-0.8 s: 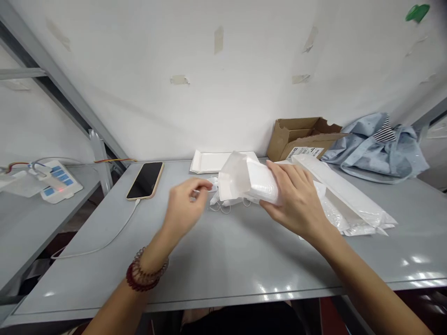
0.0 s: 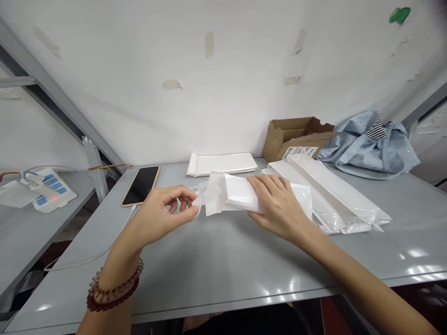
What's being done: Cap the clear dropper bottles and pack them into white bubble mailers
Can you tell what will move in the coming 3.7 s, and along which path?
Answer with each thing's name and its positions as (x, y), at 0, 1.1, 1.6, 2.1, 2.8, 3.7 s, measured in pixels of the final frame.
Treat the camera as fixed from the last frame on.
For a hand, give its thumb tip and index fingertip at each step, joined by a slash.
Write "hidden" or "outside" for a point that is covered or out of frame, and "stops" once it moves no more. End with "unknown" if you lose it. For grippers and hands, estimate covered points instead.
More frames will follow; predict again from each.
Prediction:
white bubble mailer: (257, 195) (241, 237) (235, 235) (234, 251) stops
left hand: (196, 207)/(196, 208) (209, 241)/(200, 255) (195, 210)/(197, 219) (195, 243)/(168, 257) (192, 245)/(167, 259) (195, 238)/(169, 246)
right hand: (252, 204)/(248, 180) (236, 246)/(224, 218) (239, 246)/(225, 215) (229, 266)/(216, 225) stops

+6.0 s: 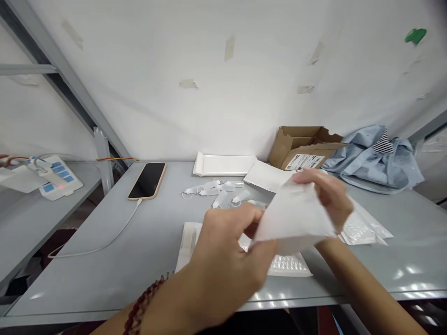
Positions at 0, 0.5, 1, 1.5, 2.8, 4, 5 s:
white bubble mailer: (297, 214) (275, 193) (270, 154) (221, 134) (245, 144) (298, 183) (271, 183)
left hand: (269, 231)/(259, 249) (249, 196)/(233, 228) (219, 182)/(224, 182) (174, 172)/(174, 169) (199, 183)/(203, 186) (211, 189)/(215, 191) (240, 172)/(240, 148)

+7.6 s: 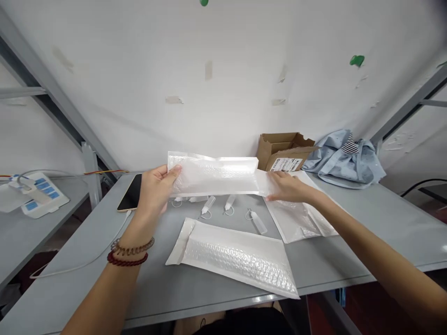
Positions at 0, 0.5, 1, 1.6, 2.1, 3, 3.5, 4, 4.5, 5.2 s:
white bubble mailer: (233, 256) (233, 256) (233, 256) (233, 256) (225, 255) (215, 227) (227, 202) (279, 214) (300, 209) (321, 205)
white bubble mailer: (213, 174) (223, 173) (285, 199) (316, 204) (307, 207) (307, 207) (307, 207) (307, 207) hidden hidden
white bubble mailer: (283, 186) (299, 197) (335, 210) hidden hidden hidden hidden hidden hidden hidden
left hand: (186, 166)/(184, 172) (191, 167)/(188, 172) (226, 185)/(226, 189) (222, 196)/(222, 194) (211, 242)/(210, 223) (188, 186)/(185, 199) (216, 210)/(220, 201) (219, 203)/(214, 219) (198, 184)/(200, 184) (165, 174)/(168, 171)
right hand: (265, 194)/(266, 176) (295, 206)/(304, 191) (230, 231)/(227, 181) (288, 182)/(299, 168) (228, 273)/(228, 213) (228, 252)/(219, 205) (222, 203)/(217, 211) (223, 220)/(211, 197) unknown

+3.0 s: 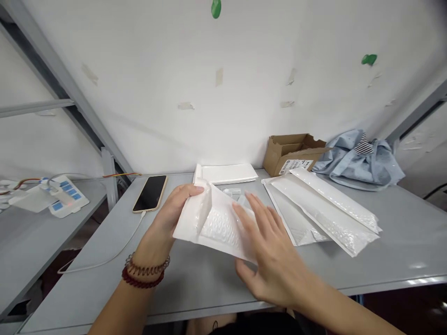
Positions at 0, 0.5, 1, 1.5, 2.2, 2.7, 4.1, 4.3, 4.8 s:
white bubble mailer: (230, 228) (243, 203) (296, 216) (317, 212) (336, 208) stops
white bubble mailer: (226, 173) (226, 173) (226, 173) (226, 173) (224, 173) (226, 177) (268, 211) (265, 211) (266, 220)
left hand: (203, 188)/(200, 201) (231, 211)/(234, 203) (233, 204)/(228, 220) (211, 186)/(213, 186) (180, 176)/(182, 174) (185, 177)/(188, 176) (240, 224)/(242, 225) (235, 217)/(230, 229) (209, 197)/(214, 193)
right hand: (243, 253)/(234, 207) (237, 204)/(233, 212) (236, 222)/(225, 198) unknown

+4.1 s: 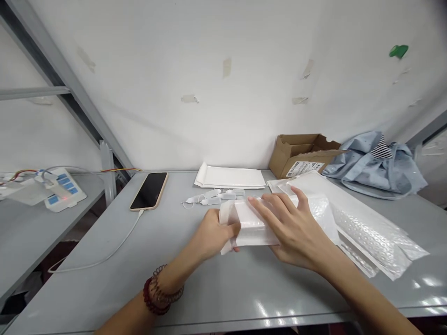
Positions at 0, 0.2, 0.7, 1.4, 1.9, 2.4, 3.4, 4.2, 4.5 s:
white bubble mailer: (279, 221) (275, 221) (273, 229) (266, 226) (271, 226) (274, 231) (280, 236) (284, 217) (283, 232)
left hand: (244, 231)/(246, 232) (239, 222)/(232, 236) (211, 198)/(216, 194) (210, 195)/(210, 195) (229, 218)/(240, 208) (193, 203)/(195, 198) (231, 228)/(233, 241) (217, 210)/(217, 208) (229, 213)/(234, 217)
right hand: (273, 230)/(249, 200) (278, 222)/(254, 200) (264, 235)/(242, 208) (258, 235)/(242, 206) (258, 230)/(245, 203) (256, 235)/(240, 211) (252, 238)/(236, 215) (261, 219)/(253, 197) (255, 232)/(241, 211)

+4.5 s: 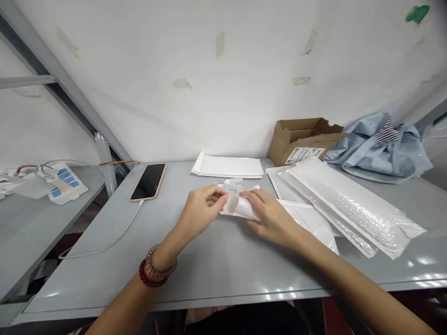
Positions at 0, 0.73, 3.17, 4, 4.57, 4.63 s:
white bubble mailer: (279, 216) (271, 212) (358, 200) stops
white bubble mailer: (228, 167) (228, 167) (228, 167) (227, 165) (228, 185) (231, 188)
left hand: (227, 200)/(231, 204) (219, 195)/(207, 206) (196, 174)/(198, 171) (198, 173)/(199, 172) (192, 181)/(197, 182) (196, 187)/(200, 185)
right hand: (253, 217)/(238, 198) (246, 216)/(234, 194) (266, 151)/(268, 146) (231, 163)/(229, 158) (244, 201)/(229, 170) (248, 204)/(232, 173)

